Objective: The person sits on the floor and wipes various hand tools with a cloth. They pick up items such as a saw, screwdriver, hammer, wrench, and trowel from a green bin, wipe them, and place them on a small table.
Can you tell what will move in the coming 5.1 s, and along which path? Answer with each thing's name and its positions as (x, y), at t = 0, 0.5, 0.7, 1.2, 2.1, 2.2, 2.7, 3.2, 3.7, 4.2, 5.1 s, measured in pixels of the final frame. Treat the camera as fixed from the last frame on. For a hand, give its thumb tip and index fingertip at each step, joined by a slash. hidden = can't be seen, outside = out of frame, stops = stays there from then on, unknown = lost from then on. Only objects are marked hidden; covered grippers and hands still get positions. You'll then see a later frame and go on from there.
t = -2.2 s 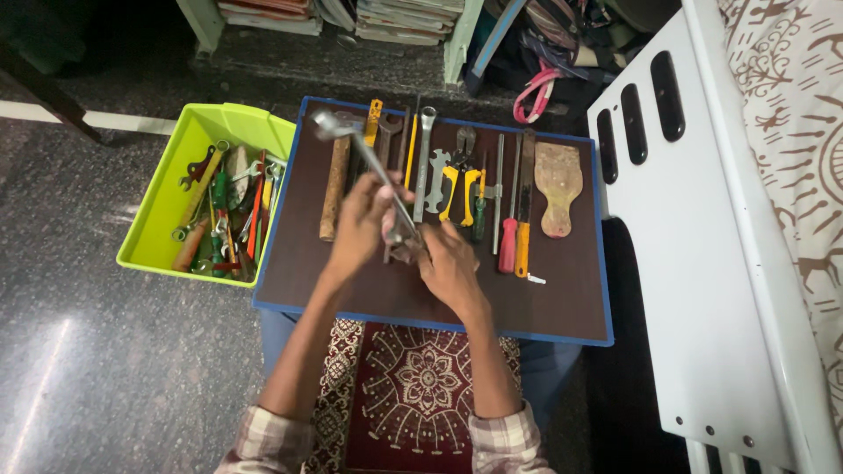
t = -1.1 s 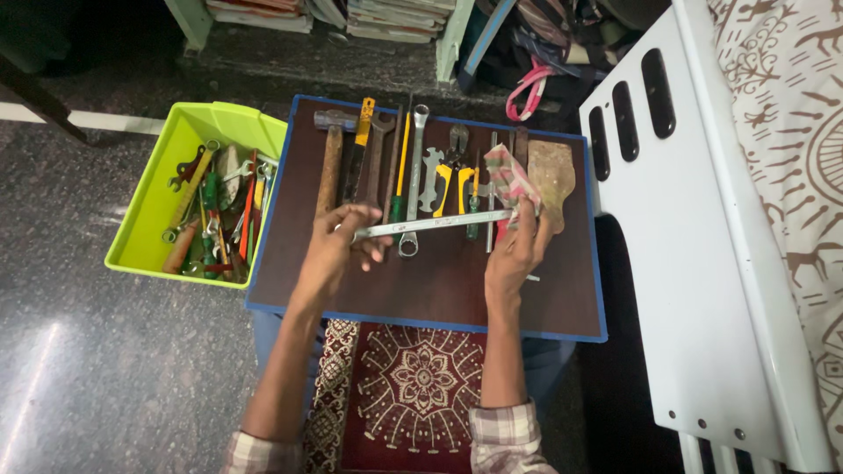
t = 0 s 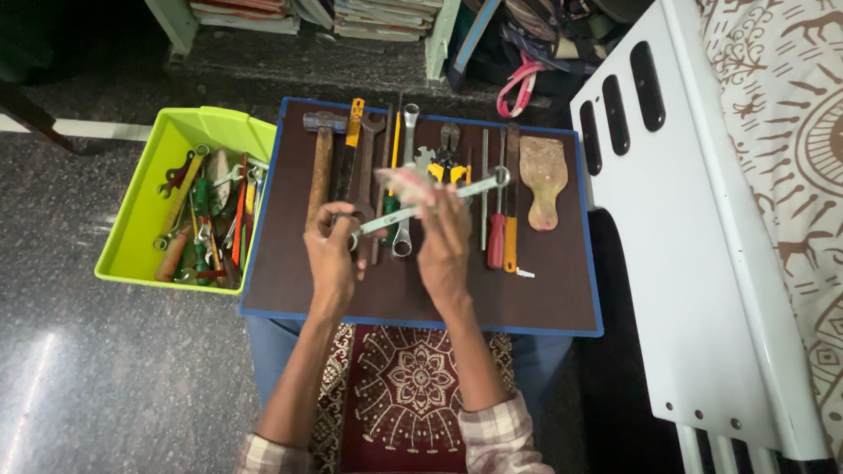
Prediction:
large silver ring wrench: (428, 208) (413, 212) (414, 219) (411, 225) (411, 207) (406, 201) (431, 197) (417, 205) (447, 201) (461, 207) (362, 193)
pink checked cloth: (410, 186) (486, 167) (493, 169) (494, 196) (484, 195) (479, 184) (415, 195) (506, 199) (425, 215) (425, 216) (412, 258)
left hand: (351, 218)/(350, 207) (337, 224)/(333, 222) (339, 226)/(337, 229) (340, 236)/(338, 237) (340, 224)/(339, 221) (343, 224)/(344, 223) (370, 239)/(364, 232) (320, 224)/(320, 229) (362, 225)/(362, 229) (375, 216)/(375, 204) (358, 186)/(358, 171)
right hand: (433, 217)/(420, 198) (477, 214)/(490, 180) (472, 211)/(496, 183) (473, 209)/(497, 185) (473, 215)/(491, 187) (463, 217)/(478, 187) (422, 228)/(411, 203) (490, 214)/(510, 183) (428, 226)/(436, 184) (428, 226)/(424, 201) (421, 238)/(400, 234)

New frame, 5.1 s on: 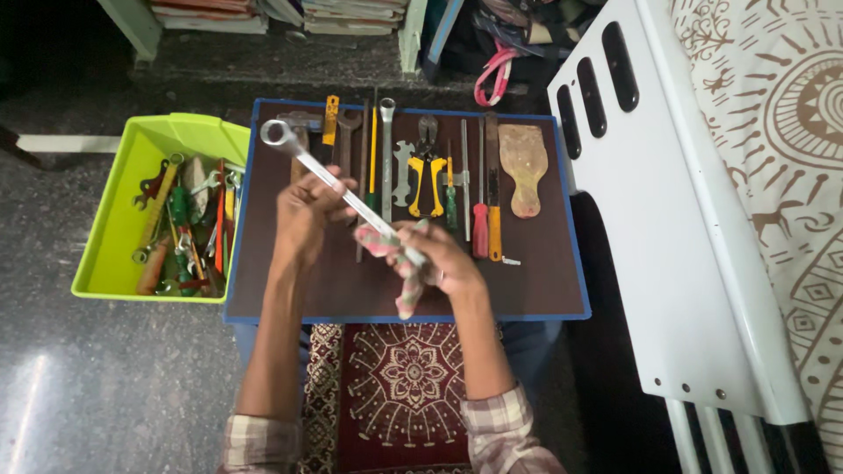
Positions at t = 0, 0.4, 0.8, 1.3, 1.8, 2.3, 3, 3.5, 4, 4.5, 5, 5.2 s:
large silver ring wrench: (345, 194) (360, 194) (366, 188) (353, 206) (363, 213) (366, 219) (366, 210) (360, 203) (363, 206) (357, 205) (404, 239) (485, 214)
pink checked cloth: (398, 257) (436, 223) (471, 198) (422, 197) (426, 190) (439, 194) (436, 195) (434, 207) (432, 210) (434, 206) (397, 219) (437, 223)
left hand: (341, 187)/(340, 172) (334, 184)/(329, 173) (337, 191)/(330, 197) (333, 203)/(337, 195) (332, 212)/(336, 210) (335, 219)/(333, 208) (346, 213)/(349, 211) (323, 206)/(328, 204) (334, 204)/(342, 205) (328, 203)/(340, 201) (393, 235)/(379, 193) (413, 235)/(409, 203)
right hand: (406, 236)/(385, 233) (467, 198)/(459, 188) (475, 201)/(475, 200) (435, 219)/(432, 193) (437, 218)/(428, 181) (441, 214)/(448, 181) (445, 206)/(451, 178) (447, 209)/(454, 179) (447, 223)/(457, 183) (440, 217)/(450, 180) (372, 235)/(382, 222) (429, 220)/(446, 203)

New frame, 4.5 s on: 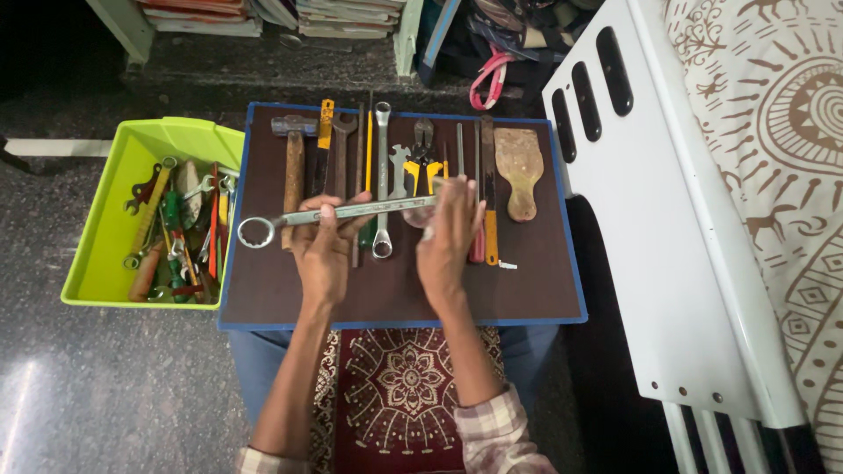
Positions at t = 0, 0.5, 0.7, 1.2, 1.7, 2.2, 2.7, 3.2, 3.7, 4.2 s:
large silver ring wrench: (356, 209) (402, 245) (483, 220) (412, 222) (401, 223) (387, 224) (382, 220) (384, 224) (385, 223) (414, 219)
pink checked cloth: (432, 211) (395, 224) (436, 228) (421, 218) (435, 208) (429, 216) (440, 207) (441, 208) (445, 209) (411, 211)
left hand: (326, 208)/(338, 206) (391, 240)/(377, 198) (411, 240)/(408, 209) (339, 227)/(338, 224) (333, 232)/(331, 222) (319, 226)/(309, 210) (304, 224)/(293, 208) (306, 231)/(297, 215) (304, 231)/(295, 215) (346, 237)/(343, 230)
right hand: (438, 222)/(448, 185) (371, 240)/(381, 227) (428, 225)/(445, 209) (463, 211)/(464, 195) (472, 206)/(470, 188) (465, 210)/(457, 197) (486, 203)/(476, 193) (480, 203)/(479, 193) (479, 198)/(470, 189) (435, 208)/(426, 192)

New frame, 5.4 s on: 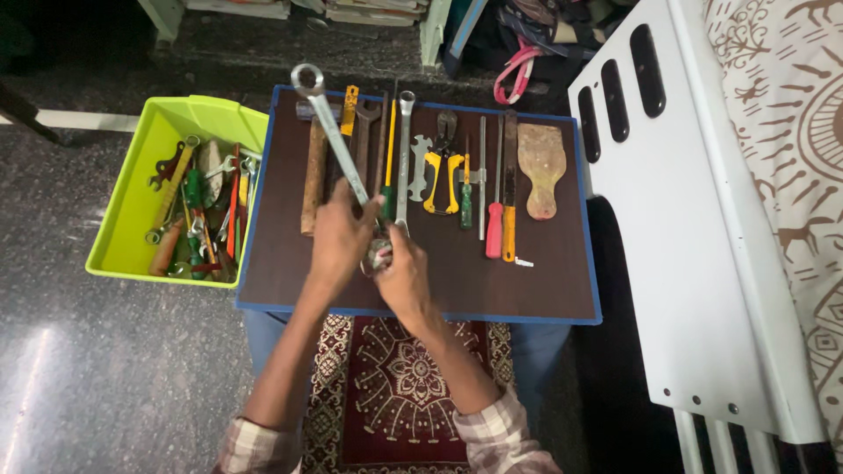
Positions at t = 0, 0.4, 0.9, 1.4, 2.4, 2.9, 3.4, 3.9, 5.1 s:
pink checked cloth: (381, 253) (362, 252) (420, 226) (425, 229) (404, 238) stops
left hand: (374, 206)/(358, 196) (342, 182)/(351, 187) (346, 172)/(356, 184) (356, 162)/(346, 167) (359, 161)/(349, 154) (343, 159)/(338, 158) (355, 169)/(350, 165) (345, 165)/(341, 161) (310, 166)/(292, 167)
right hand: (373, 252)/(381, 225) (376, 257)/(375, 219) (434, 218)/(436, 198) (434, 217)/(434, 200) (397, 244)/(409, 209) (393, 246)/(404, 210) (395, 244)/(403, 210) (404, 240)/(401, 210) (408, 227)/(407, 208)

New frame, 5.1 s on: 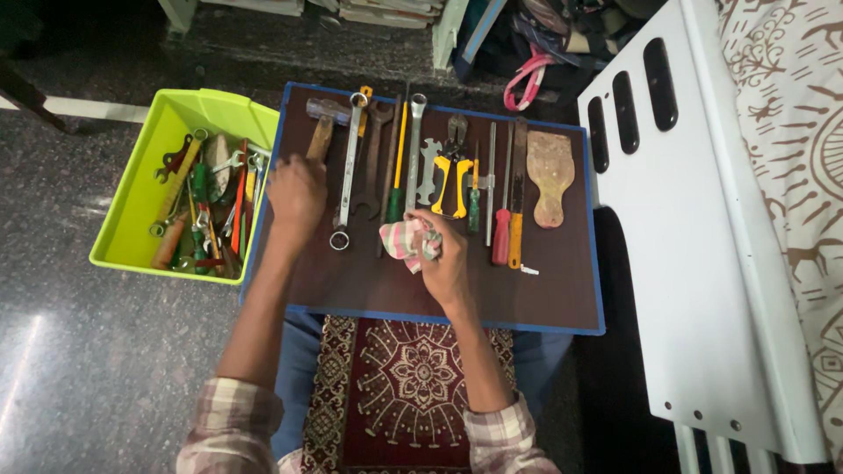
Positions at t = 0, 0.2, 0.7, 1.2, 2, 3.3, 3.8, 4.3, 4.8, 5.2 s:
pink checked cloth: (410, 241) (408, 242) (428, 237) (431, 232) (427, 233) (426, 238) (430, 241) (429, 240) (472, 209) (476, 206)
wooden-handled trowel: (192, 203) (192, 203) (192, 203) (192, 203) (192, 203) (190, 204) (210, 210) (213, 154) (432, 177) (502, 150)
left hand: (319, 164)/(300, 165) (328, 178)/(312, 180) (229, 183)/(222, 177) (219, 209)/(207, 206) (239, 216)/(205, 217) (191, 216)/(164, 221) (209, 218)/(205, 212) (202, 154)/(184, 165) (367, 230)/(360, 198) (416, 239)/(414, 204)
right hand: (416, 230)/(416, 211) (416, 230)/(415, 211) (447, 219)/(446, 204) (452, 217)/(456, 203) (448, 212)/(451, 204) (447, 218)/(451, 208) (449, 222)/(454, 211) (450, 218)/(454, 209) (493, 211)/(506, 187) (454, 226)/(464, 189)

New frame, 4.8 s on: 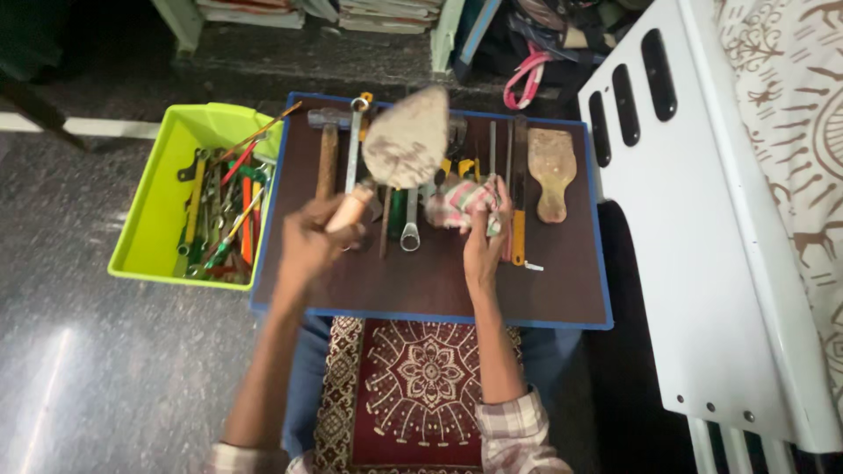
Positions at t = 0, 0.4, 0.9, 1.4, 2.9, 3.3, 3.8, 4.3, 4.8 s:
pink checked cloth: (462, 204) (463, 200) (438, 184) (487, 152) (474, 230) (466, 215) (520, 183) (513, 179) (431, 217)
wooden-handled trowel: (387, 163) (438, 161) (433, 181) (415, 191) (442, 196) (445, 174) (457, 204) (448, 206) (442, 193)
left hand: (360, 227)/(353, 197) (409, 235)/(405, 201) (398, 248)/(399, 210) (366, 244)/(373, 205) (383, 231)/(388, 198) (407, 224)/(399, 197) (409, 247)/(406, 217) (403, 251)/(398, 222) (400, 239)/(393, 210)
right hand: (482, 204)/(495, 181) (443, 220)/(450, 183) (457, 222)/(454, 179) (479, 191)/(479, 139) (496, 191)/(480, 170) (502, 194)/(474, 176) (559, 193)/(521, 165) (543, 174)/(512, 153) (458, 199)/(441, 188)

